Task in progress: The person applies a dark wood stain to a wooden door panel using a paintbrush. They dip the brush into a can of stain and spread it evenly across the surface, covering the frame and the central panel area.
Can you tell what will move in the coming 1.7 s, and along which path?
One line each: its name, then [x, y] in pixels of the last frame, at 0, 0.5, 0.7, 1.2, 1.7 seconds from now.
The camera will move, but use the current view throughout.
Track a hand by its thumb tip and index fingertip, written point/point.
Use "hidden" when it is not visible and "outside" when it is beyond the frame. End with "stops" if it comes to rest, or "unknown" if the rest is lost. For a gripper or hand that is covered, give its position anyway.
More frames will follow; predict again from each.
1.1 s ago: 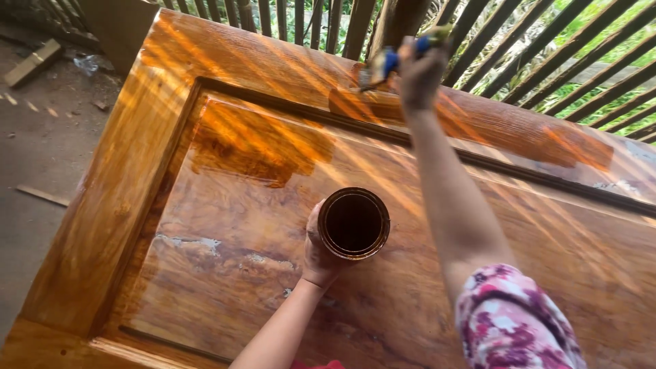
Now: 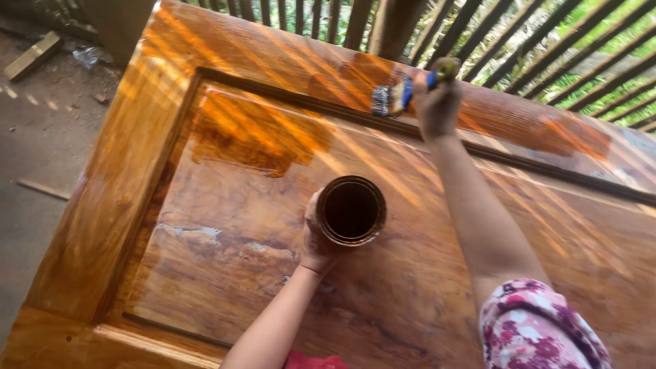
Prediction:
blue-handled paintbrush: [410, 90] [651, 158] [589, 137] [410, 95] outside
open can of wood stain: [351, 211] [336, 212] [339, 211] [329, 223] [327, 226]
left hand: [362, 228]/[323, 199] [358, 236]/[332, 201] [358, 236]/[334, 201] [346, 237]/[328, 209] [356, 251]/[334, 210]
right hand: [430, 68]/[432, 74] outside [577, 131]/[580, 130] [414, 84]/[418, 85] outside

